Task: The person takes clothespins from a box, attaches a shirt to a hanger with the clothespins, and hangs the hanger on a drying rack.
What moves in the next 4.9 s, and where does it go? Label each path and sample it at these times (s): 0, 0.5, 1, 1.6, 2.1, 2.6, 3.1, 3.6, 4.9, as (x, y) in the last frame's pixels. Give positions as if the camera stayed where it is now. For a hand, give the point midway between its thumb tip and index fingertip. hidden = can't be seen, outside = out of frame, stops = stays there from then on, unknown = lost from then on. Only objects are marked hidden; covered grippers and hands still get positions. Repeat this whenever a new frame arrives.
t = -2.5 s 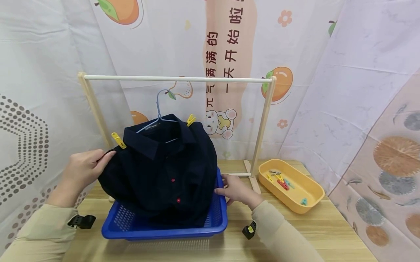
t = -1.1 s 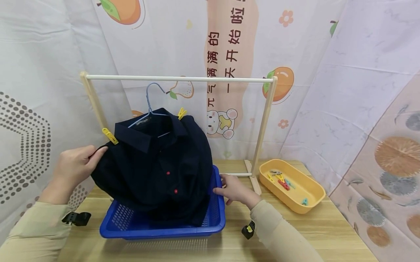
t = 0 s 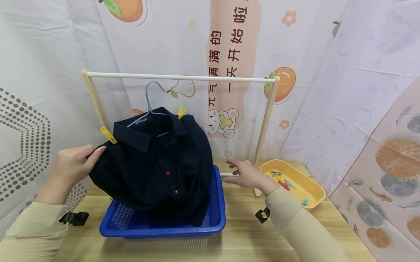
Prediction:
left hand: (89, 158) (85, 157) (80, 156) stops
right hand: (223, 171) (230, 163) (231, 159) (223, 156) (210, 158) (198, 163) unknown

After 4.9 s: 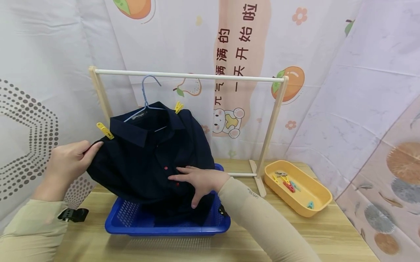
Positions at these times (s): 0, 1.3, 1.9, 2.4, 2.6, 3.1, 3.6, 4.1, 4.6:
dark navy shirt clipped to a blue hanger: (154, 159) (153, 163) (154, 165) (155, 167) stops
left hand: (85, 153) (87, 155) (87, 156) (91, 156) stops
right hand: (177, 193) (172, 203) (173, 207) (177, 208) (177, 208) (178, 211) (178, 207) (176, 199) (176, 197)

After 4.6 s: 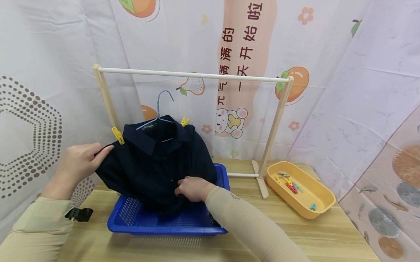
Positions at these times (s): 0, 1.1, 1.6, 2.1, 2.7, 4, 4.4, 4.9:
dark navy shirt clipped to a blue hanger: (160, 167) (159, 164) (159, 160) (159, 158) (161, 156) (166, 153) (171, 152) (179, 151)
left hand: (96, 156) (96, 155) (96, 153) (96, 153) (98, 152) (104, 151) (110, 151) (119, 149)
right hand: (178, 197) (179, 190) (180, 183) (182, 177) (187, 172) (193, 163) (200, 160) (210, 158)

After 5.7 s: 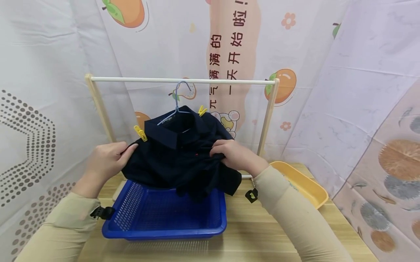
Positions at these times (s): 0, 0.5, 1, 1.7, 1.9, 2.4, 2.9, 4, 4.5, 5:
dark navy shirt clipped to a blue hanger: (182, 154) (189, 153) (197, 152) (209, 151) (213, 150) (224, 150) (233, 149) (234, 154) (233, 158) (234, 161)
left hand: (123, 154) (131, 154) (141, 153) (155, 151) (158, 151) (168, 150) (176, 150) (180, 152) stops
right hand: (213, 158) (221, 156) (231, 155) (246, 153) (251, 152) (263, 150) (271, 150) (270, 158) (266, 166) (264, 172)

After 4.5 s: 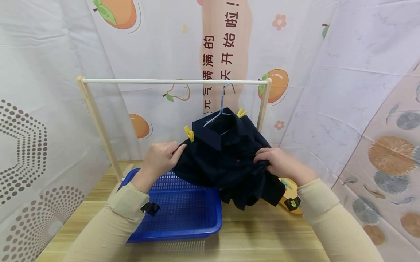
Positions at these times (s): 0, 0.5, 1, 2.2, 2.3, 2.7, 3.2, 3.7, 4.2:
dark navy shirt clipped to a blue hanger: (228, 157) (228, 161) (229, 167) (230, 175) (230, 175) (230, 176) stops
right hand: (260, 164) (258, 170) (254, 180) (246, 198) (246, 199) (246, 200) (247, 198) (249, 193) (252, 176)

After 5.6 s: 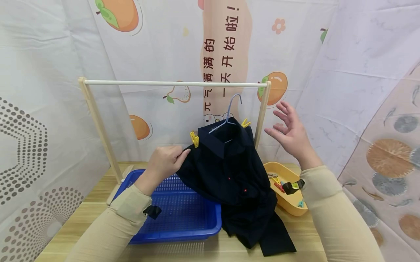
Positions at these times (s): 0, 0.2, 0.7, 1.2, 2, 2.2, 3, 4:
dark navy shirt clipped to a blue hanger: (232, 180) (232, 180) (232, 180) (232, 180) (231, 180) (231, 179) (231, 179) (230, 171)
left hand: (179, 158) (179, 158) (179, 158) (179, 158) (178, 158) (178, 158) (178, 158) (176, 146)
right hand: (274, 115) (276, 111) (275, 111) (270, 115) (259, 126) stops

